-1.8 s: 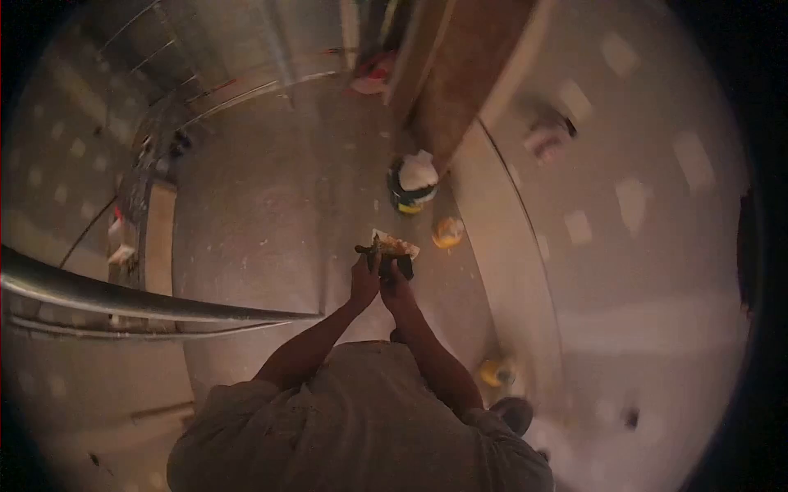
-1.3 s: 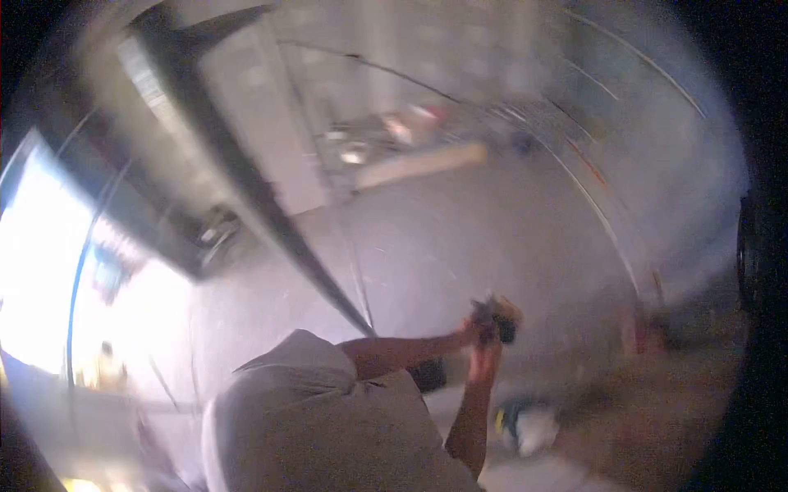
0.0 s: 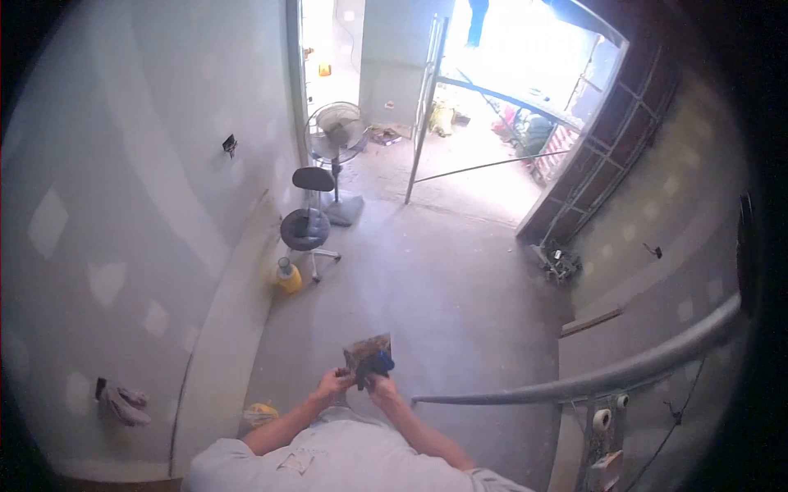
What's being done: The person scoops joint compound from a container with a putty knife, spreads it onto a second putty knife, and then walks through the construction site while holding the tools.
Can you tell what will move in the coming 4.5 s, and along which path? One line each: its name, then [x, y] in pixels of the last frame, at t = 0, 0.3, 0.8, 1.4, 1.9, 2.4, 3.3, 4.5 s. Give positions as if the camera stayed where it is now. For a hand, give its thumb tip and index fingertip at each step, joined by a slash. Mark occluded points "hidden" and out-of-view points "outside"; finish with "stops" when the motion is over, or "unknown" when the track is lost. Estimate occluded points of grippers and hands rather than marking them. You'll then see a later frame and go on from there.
stained flat putty scraper: [368, 348] [342, 270] [360, 157] [344, 94] [329, 84] [335, 79] stops
dark work glove with blue cuff: [373, 365] [351, 285] [369, 166] [352, 99] [338, 87] [343, 82] stops
left hand: [355, 377]/[354, 375] [331, 295]/[329, 296] [358, 173]/[355, 172] [348, 103]/[340, 101] [340, 89]/[331, 89] [348, 85]/[343, 85] stops
right hand: [366, 372]/[366, 366] [345, 289]/[347, 283] [367, 166]/[365, 164] [348, 101]/[345, 102] [340, 84]/[336, 86] [345, 81]/[343, 83] stops

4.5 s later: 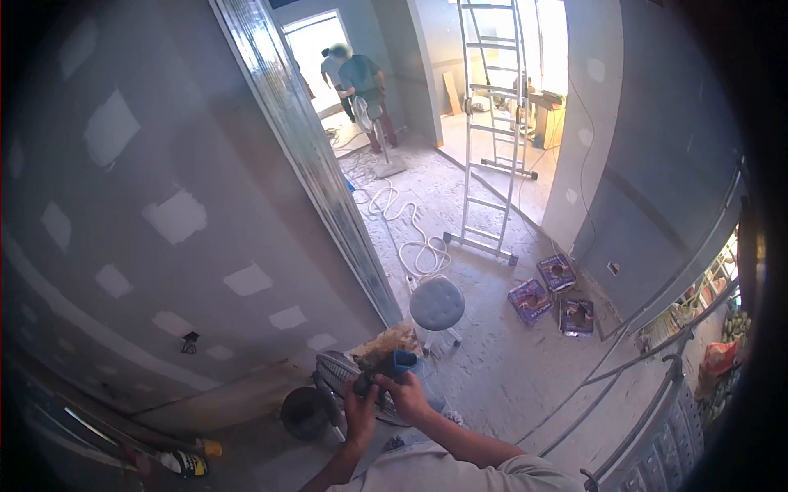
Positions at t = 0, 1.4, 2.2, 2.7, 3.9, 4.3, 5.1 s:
stained flat putty scraper: [385, 343] [372, 339] [377, 343] [406, 343] [531, 329] [539, 419] [575, 317]
dark work glove with blue cuff: [387, 369] [377, 363] [383, 366] [410, 365] [523, 347] [535, 432] [580, 331]
left hand: [374, 387]/[365, 377] [364, 372]/[362, 369] [377, 378]/[372, 370] [399, 376]/[398, 369] [445, 397]/[439, 381] [436, 404]/[443, 392] [487, 280]/[486, 286]
right hand: [380, 379]/[378, 373] [385, 364]/[382, 360] [389, 370]/[387, 365] [419, 368]/[418, 363] [527, 346]/[528, 345] [538, 428]/[544, 427] [580, 327]/[581, 325]

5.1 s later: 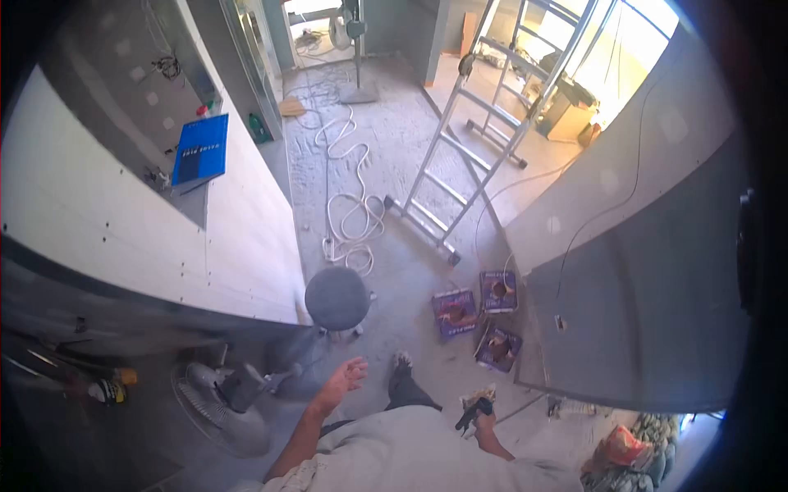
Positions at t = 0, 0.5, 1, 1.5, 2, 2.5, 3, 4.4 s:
stained flat putty scraper: [478, 396] [425, 278] [391, 209] [333, 121] [295, 77] [304, 38] [295, 24] [295, 39]
dark work glove with blue cuff: [474, 413] [428, 299] [396, 226] [339, 131] [299, 82] [304, 42] [292, 28] [290, 44]
left hand: [356, 371]/[361, 362] [422, 314]/[415, 305] [389, 234]/[382, 226] [334, 133]/[331, 132] [292, 83]/[292, 87] [298, 40]/[299, 41] [287, 27]/[289, 30] [281, 44]/[285, 48]
right hand: [476, 410]/[480, 407] [438, 300]/[436, 294] [407, 225]/[405, 224] [351, 127]/[349, 130] [306, 79]/[304, 82] [314, 41]/[312, 43] [298, 26]/[298, 27] [292, 44]/[293, 45]

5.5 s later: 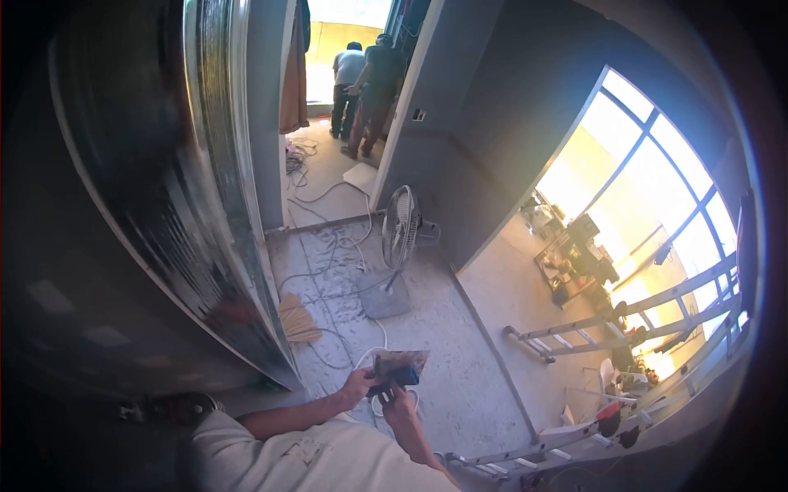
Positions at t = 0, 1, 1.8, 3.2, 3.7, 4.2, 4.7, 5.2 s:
stained flat putty scraper: [401, 363] [393, 336] [429, 347] [417, 354] [419, 361] [418, 364] [417, 359] [423, 362]
dark work glove with blue cuff: [394, 380] [436, 372] [415, 359] [400, 366] [401, 369] [401, 374] [400, 370] [407, 372]
left hand: [385, 378]/[386, 376] [389, 357]/[380, 353] [411, 374]/[404, 355] [392, 357]/[392, 358] [397, 372]/[398, 368] [399, 371]/[395, 370] [396, 369]/[396, 367] [401, 372]/[405, 370]
right hand: [392, 383]/[393, 377] [444, 368]/[435, 361] [414, 367]/[417, 355] [409, 374]/[411, 371] [409, 378]/[411, 375] [409, 382]/[408, 380] [409, 379]/[409, 376] [418, 378]/[418, 375]

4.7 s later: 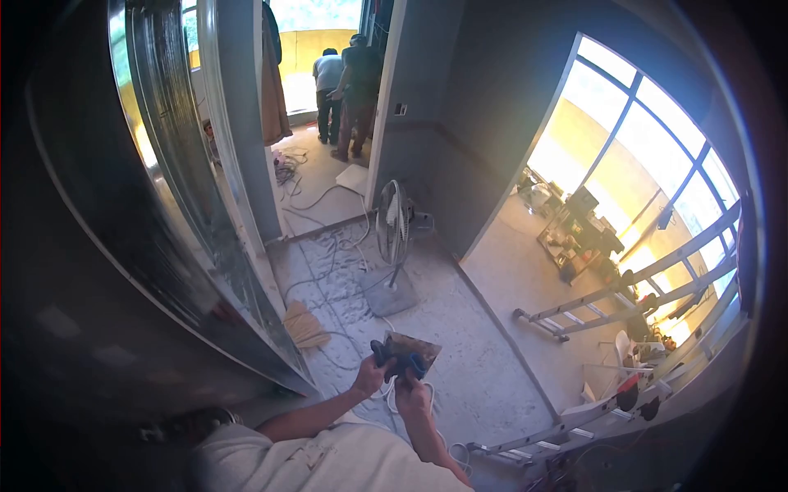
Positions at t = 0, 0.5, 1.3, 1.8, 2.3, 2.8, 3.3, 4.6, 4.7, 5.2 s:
stained flat putty scraper: [415, 349] [421, 352] [410, 345] [419, 338] [425, 335] [404, 331] [421, 361] [528, 403] [541, 394] [573, 410]
dark work glove with blue cuff: [399, 362] [406, 364] [400, 361] [407, 356] [417, 356] [469, 370] [426, 347] [527, 434] [528, 439] [566, 398]
left hand: [395, 361]/[395, 359] [400, 363]/[404, 361] [394, 359]/[396, 364] [398, 351]/[400, 359] [399, 349]/[401, 350] [380, 328]/[384, 333] [410, 351]/[410, 355] [528, 398]/[528, 397] [542, 390]/[543, 391] [577, 400]/[573, 410]
right hand: [410, 370]/[409, 367] [419, 369]/[418, 366] [417, 365]/[416, 363] [426, 358]/[423, 357] [429, 359]/[431, 354] [479, 371]/[479, 363] [430, 360]/[435, 338] [539, 441]/[536, 433] [539, 447]/[536, 437] [576, 424]/[577, 407]

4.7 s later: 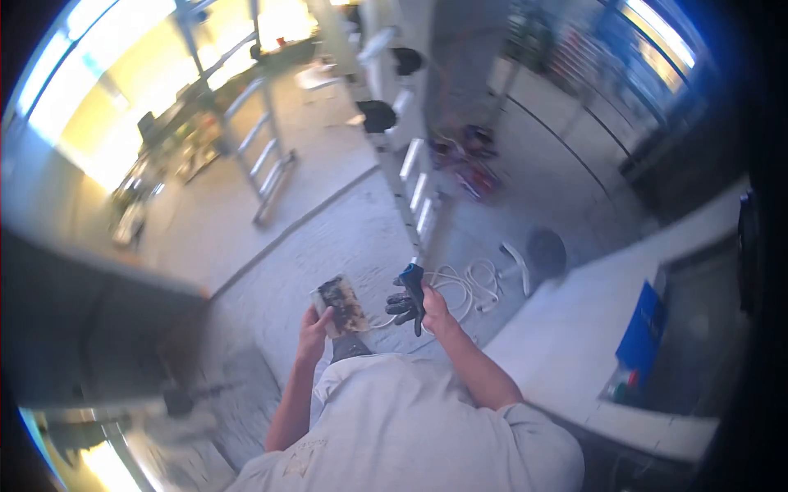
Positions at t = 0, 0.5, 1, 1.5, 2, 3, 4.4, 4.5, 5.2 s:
stained flat putty scraper: [341, 305] [372, 233] [478, 228] [544, 199] [572, 150] [634, 159] [677, 219] [677, 224] [682, 235]
dark work glove with blue cuff: [408, 298] [350, 262] [460, 244] hidden hidden [625, 154] [670, 206] [669, 211] hidden
left hand: [334, 310]/[336, 299] [358, 223]/[373, 224] [464, 212]/[467, 214] [536, 192]/[529, 190] [573, 139]/[570, 135] [636, 152]/[636, 152] [681, 220]/[680, 220] [682, 223]/[682, 223] [686, 236]/[686, 235]
right hand: [424, 278]/[407, 282] [397, 234]/[368, 229] [487, 232]/[484, 224] [543, 204]/[544, 199] [569, 155]/[572, 155] [633, 156]/[636, 162] [677, 215]/[679, 222] [676, 219]/[677, 227] [681, 232]/[681, 236]

